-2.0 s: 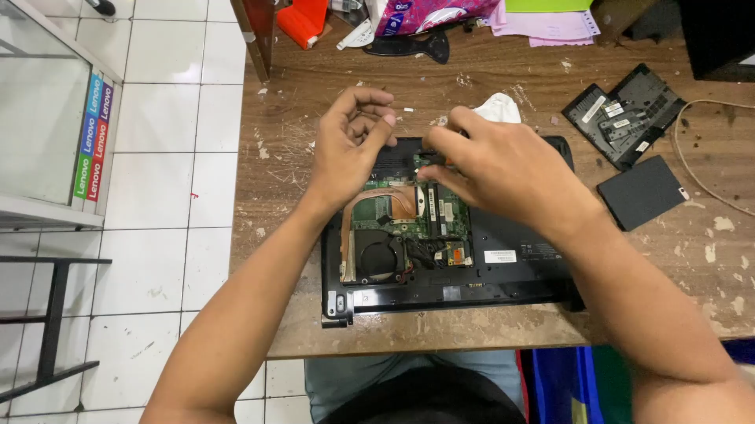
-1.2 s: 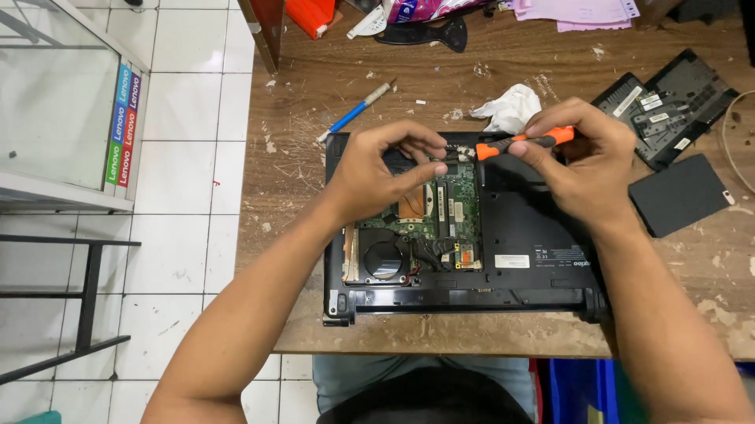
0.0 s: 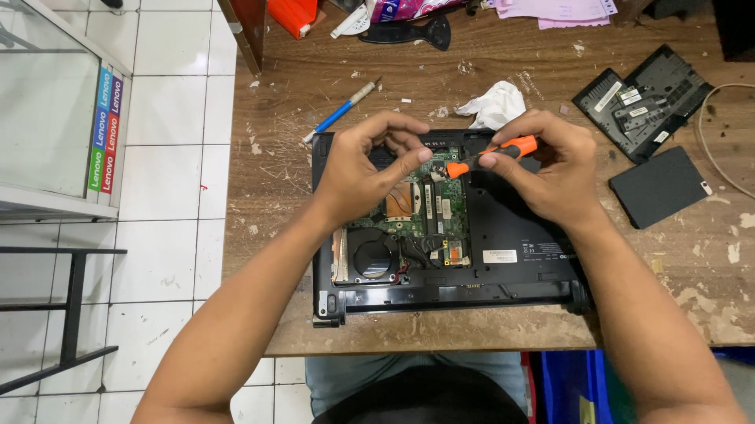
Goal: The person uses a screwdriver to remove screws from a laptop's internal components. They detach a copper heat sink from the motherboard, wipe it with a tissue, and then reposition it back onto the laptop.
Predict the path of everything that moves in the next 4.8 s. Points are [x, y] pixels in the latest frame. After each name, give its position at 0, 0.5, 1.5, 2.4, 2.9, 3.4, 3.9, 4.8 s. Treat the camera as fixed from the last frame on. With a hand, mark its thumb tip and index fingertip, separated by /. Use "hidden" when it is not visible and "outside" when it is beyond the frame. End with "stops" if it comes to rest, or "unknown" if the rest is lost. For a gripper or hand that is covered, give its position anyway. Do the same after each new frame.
orange and grey screwdriver: [487, 158] [489, 163] [426, 98] [410, 91] [416, 95] stops
small black rectangular cover panel: [659, 187] [659, 187] [655, 182] [534, 100] [519, 143] [512, 152] [514, 156] [520, 157]
crumpled white tissue: [494, 105] [494, 105] [494, 105] [512, 58] [488, 43] stops
left hand: [430, 149]/[426, 126] [456, 229]/[473, 192] [405, 137]/[397, 146] [392, 123]/[394, 138] [397, 124]/[397, 138] stops
right hand: [481, 153]/[497, 139] [484, 154]/[492, 148] [622, 214]/[698, 132] [520, 149]/[519, 58] [480, 181]/[535, 103] [492, 159]/[541, 115] [507, 154]/[539, 127] [511, 170]/[533, 129]

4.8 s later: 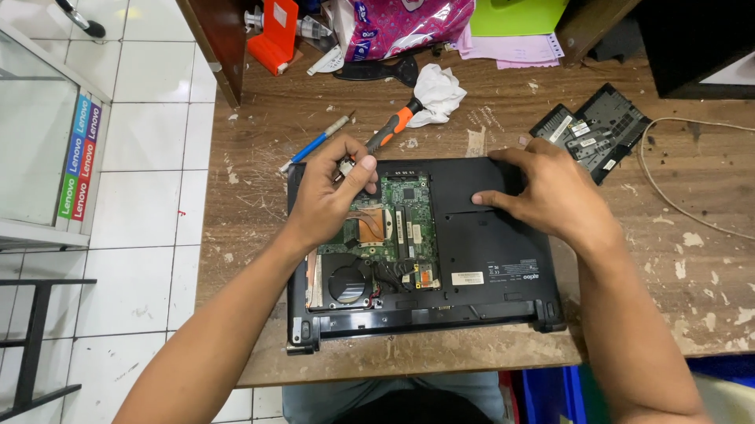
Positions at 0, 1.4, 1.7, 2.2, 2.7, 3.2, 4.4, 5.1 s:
orange and grey screwdriver: [386, 132] [389, 141] [391, 143] [392, 142] stops
left hand: [370, 157]/[371, 169] [387, 168]/[371, 179] [389, 170]/[374, 180] [389, 173]/[376, 179] [391, 174]/[376, 180] [390, 174]/[376, 179] [394, 177]/[380, 183] [396, 177]/[380, 183]
right hand: [476, 197]/[495, 159] [495, 228]/[490, 171] [497, 229]/[484, 164] [494, 228]/[478, 173] [494, 227]/[471, 169] [496, 224]/[474, 166] [494, 211]/[464, 171] [496, 226]/[462, 174]

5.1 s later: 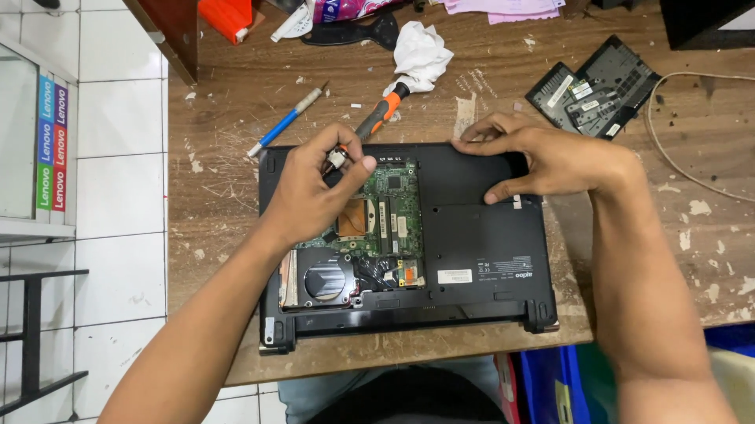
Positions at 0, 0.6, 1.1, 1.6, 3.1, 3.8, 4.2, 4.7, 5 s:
orange and grey screwdriver: [373, 121] [372, 120] [412, 180] [445, 189] [448, 173] [418, 207] [403, 219] [393, 227] [386, 221]
small black rectangular cover panel: [472, 174] [471, 173] [412, 205] stops
left hand: [373, 160]/[357, 167] [372, 160]/[358, 168] [366, 222]/[384, 229] [286, 170]/[356, 158] [369, 201]/[372, 202] [373, 189]/[367, 201] [366, 182]/[357, 202] [375, 188]/[368, 194] [346, 203]/[365, 187]
right hand: [489, 205]/[451, 148] [499, 187]/[474, 154] [434, 204]/[453, 129] [448, 179]/[466, 156] [452, 150]/[472, 140] [415, 206]/[428, 188] [402, 219]/[408, 205] [387, 231]/[400, 218] [378, 238]/[417, 210]

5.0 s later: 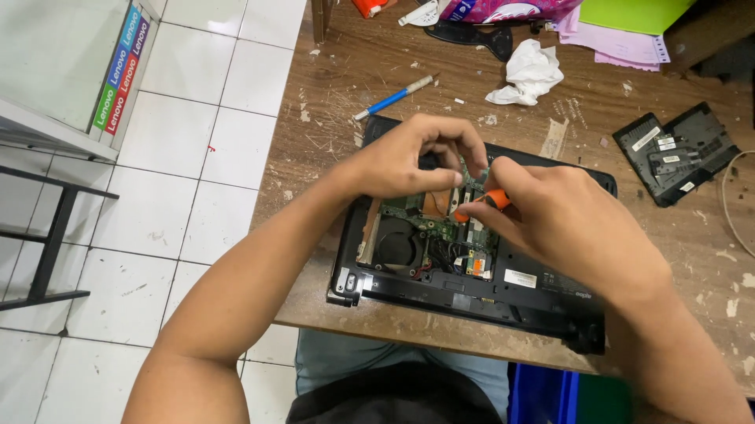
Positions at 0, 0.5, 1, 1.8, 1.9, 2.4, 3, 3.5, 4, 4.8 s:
orange and grey screwdriver: [483, 205] [464, 200] [468, 199] [475, 198] hidden hidden hidden [484, 196] [484, 193] [596, 111]
left hand: [458, 178]/[482, 167] [460, 232]/[479, 216] [482, 232]/[508, 192] [495, 235]/[456, 193] [498, 256]/[484, 208] [483, 263]/[490, 202] [473, 234]/[475, 219] [480, 246]/[479, 206] [487, 236]/[472, 196] [491, 160]/[489, 140]
right hand: [469, 219]/[518, 202] [485, 212]/[498, 208] [487, 208]/[493, 206] [463, 217]/[483, 192] [467, 211]/[488, 187] [492, 214]/[479, 206] [509, 205]/[487, 197] [472, 210]/[480, 189] [468, 214]/[482, 176] [609, 80]/[630, 85]

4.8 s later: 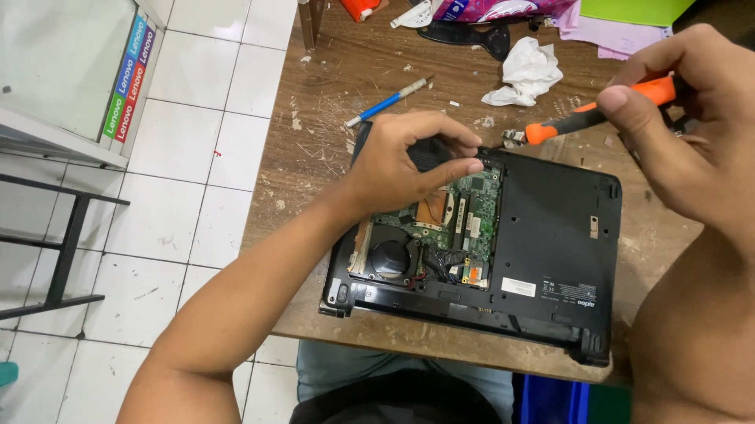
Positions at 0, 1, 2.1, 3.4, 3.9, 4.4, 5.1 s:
orange and grey screwdriver: [590, 114] [546, 120] [448, 199] [419, 217] stops
left hand: [480, 169]/[477, 147] [477, 149]/[475, 139] [459, 128]/[451, 115] [432, 95]/[440, 79] [449, 115]/[452, 122] [454, 125]/[457, 132] [459, 129]/[459, 135]
right hand: [602, 82]/[625, 86] [547, 99]/[571, 103] [443, 207]/[463, 190] [425, 232]/[448, 225] [418, 224]/[457, 208] [460, 214]/[436, 205] [438, 226]/[451, 206]

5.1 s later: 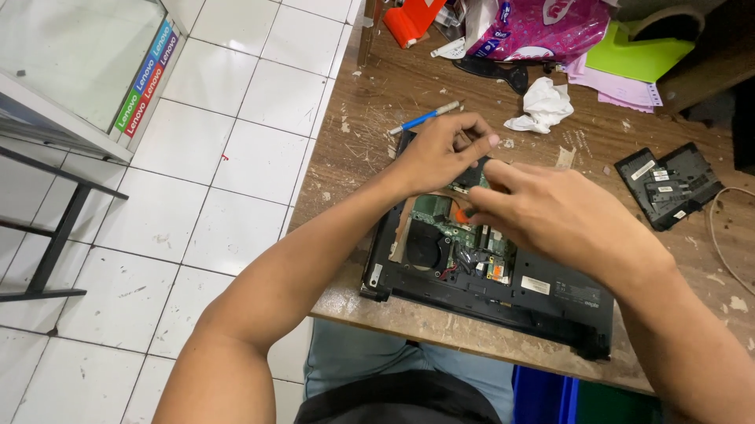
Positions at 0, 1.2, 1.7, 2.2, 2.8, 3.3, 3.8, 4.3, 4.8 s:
orange and grey screwdriver: [464, 211] [472, 207] [473, 211] [495, 210] [564, 169] [556, 179] [621, 152] [619, 155] [594, 164]
crumpled white tissue: [544, 106] [544, 106] [544, 106] [544, 106] [544, 106] [544, 106] [544, 106] [524, 108] [482, 88]
left hand: [499, 141]/[495, 148] [496, 146]/[493, 149] [495, 145]/[491, 149] [495, 145]/[490, 148] [506, 168]/[512, 153] [509, 169]/[514, 149] [528, 143]/[534, 101] [512, 107]/[517, 105] [475, 89]/[475, 90]
right hand: [477, 220]/[488, 205] [472, 232]/[465, 170] [472, 221]/[501, 203] [505, 218]/[503, 204] [569, 167]/[578, 166] [543, 185]/[558, 176] [610, 152]/[622, 151] [606, 156]/[616, 150] [587, 173]/[597, 166]

